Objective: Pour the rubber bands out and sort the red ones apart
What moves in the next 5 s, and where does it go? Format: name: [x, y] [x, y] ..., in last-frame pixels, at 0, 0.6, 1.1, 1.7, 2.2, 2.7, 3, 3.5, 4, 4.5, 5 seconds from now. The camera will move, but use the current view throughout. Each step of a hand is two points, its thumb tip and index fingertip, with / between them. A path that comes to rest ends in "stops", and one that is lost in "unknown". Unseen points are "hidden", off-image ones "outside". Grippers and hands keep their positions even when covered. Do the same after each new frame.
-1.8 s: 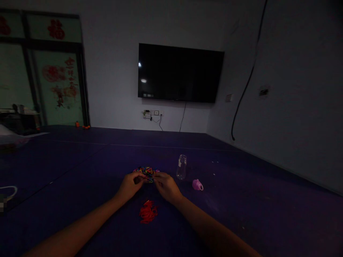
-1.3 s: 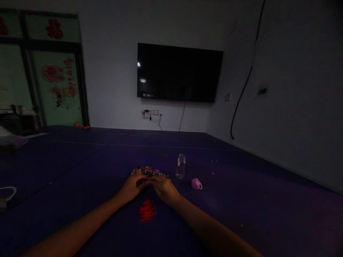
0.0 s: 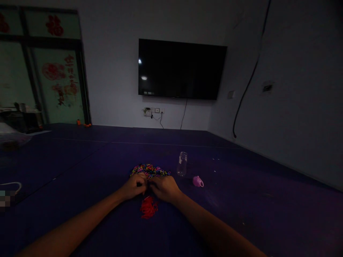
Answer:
left hand: [147, 188]/[143, 196] [143, 177]/[147, 177] [144, 180]/[150, 180] [142, 178]/[148, 176] [142, 178]/[147, 177] [142, 179]/[147, 175] [143, 179]/[148, 178] [143, 182]/[150, 179] [143, 182]/[151, 178] [143, 182]/[150, 176] [143, 183]/[153, 177]
right hand: [153, 187]/[150, 183] [153, 183]/[152, 179] [154, 187]/[151, 183] [158, 181]/[153, 180] [153, 184]/[145, 179] stops

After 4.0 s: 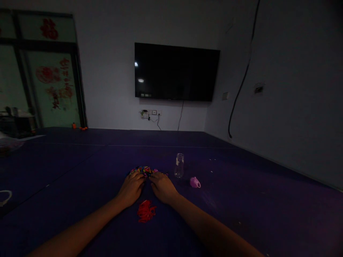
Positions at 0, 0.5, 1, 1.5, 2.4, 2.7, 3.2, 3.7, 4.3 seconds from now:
left hand: [140, 185]/[148, 181] [141, 185]/[148, 179] [141, 186]/[151, 179] [141, 180]/[149, 174] [145, 185]/[150, 180] [145, 184]/[150, 178] [144, 180]/[149, 176] [142, 178]/[146, 175] [147, 184]/[150, 177]
right hand: [152, 185]/[147, 181] [152, 184]/[147, 181] [152, 186]/[147, 181] [151, 186]/[145, 180] [151, 186]/[148, 184] [151, 187]/[146, 183] [151, 186]/[145, 182] [150, 194]/[147, 200] [154, 180]/[151, 183]

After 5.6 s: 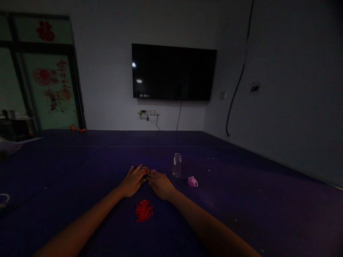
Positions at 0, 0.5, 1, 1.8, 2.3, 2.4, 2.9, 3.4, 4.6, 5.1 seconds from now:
red rubber band: hidden hidden hidden hidden [143, 181] [144, 183] [146, 183] [148, 181] [146, 200] hidden
left hand: [146, 180]/[149, 173] [144, 179]/[148, 174] [144, 179]/[148, 173] [139, 179]/[142, 177] [145, 184]/[146, 186] [146, 184]/[146, 187] [147, 184]/[145, 185] [146, 185]/[146, 182] [132, 175]/[133, 168] [131, 179]/[142, 173]
right hand: [150, 184]/[145, 180] [149, 183]/[145, 182] [150, 182]/[146, 181] [152, 180]/[147, 175] [147, 186]/[142, 180] [147, 186]/[142, 182] [149, 186]/[145, 187] [150, 183]/[150, 185] [148, 199]/[146, 202] [154, 178]/[151, 175]

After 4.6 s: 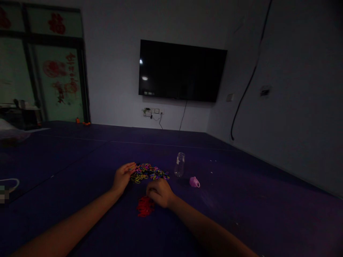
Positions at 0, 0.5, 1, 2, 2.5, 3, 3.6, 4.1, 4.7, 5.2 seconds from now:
left hand: [135, 170]/[135, 164] [133, 175]/[144, 169] [138, 176]/[147, 173] [143, 180]/[151, 176] [143, 180]/[151, 176] [144, 181]/[152, 178] [144, 181]/[149, 182] [143, 181]/[149, 180] [140, 178]/[146, 174] [143, 182]/[151, 179]
right hand: [149, 195]/[146, 198] [155, 175]/[152, 172] [150, 179]/[149, 172] [152, 178]/[148, 177] [153, 178]/[149, 178] [154, 177]/[149, 174] [152, 178]/[149, 178] stops

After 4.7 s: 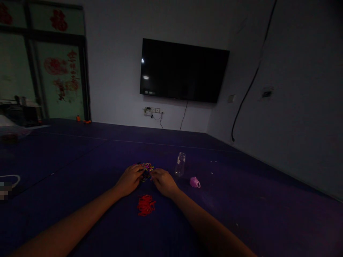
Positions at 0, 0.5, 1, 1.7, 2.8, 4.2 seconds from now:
left hand: [140, 177]/[146, 173] [143, 181]/[151, 179] [142, 180]/[150, 179] [143, 180]/[151, 178] [136, 172]/[140, 169] [145, 183]/[144, 169]
right hand: [152, 178]/[148, 179] [153, 178]/[149, 179] [153, 178]/[148, 178] [152, 179]/[146, 177] [143, 191]/[148, 198] [149, 182]/[142, 177]

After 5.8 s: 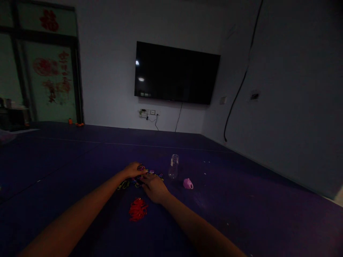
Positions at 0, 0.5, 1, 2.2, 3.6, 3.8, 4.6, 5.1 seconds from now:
left hand: [146, 171]/[143, 169] [149, 171]/[150, 172] [149, 168]/[144, 176] [130, 169]/[135, 168] [128, 181]/[132, 181] [128, 182]/[133, 178] [128, 179]/[130, 181] [135, 182]/[138, 186]
right hand: [143, 186]/[138, 181] [143, 186]/[139, 183] [143, 186]/[141, 183] [141, 186]/[137, 182] [152, 179]/[150, 179] [153, 179]/[152, 182] [151, 183]/[145, 180] [152, 183]/[146, 179]

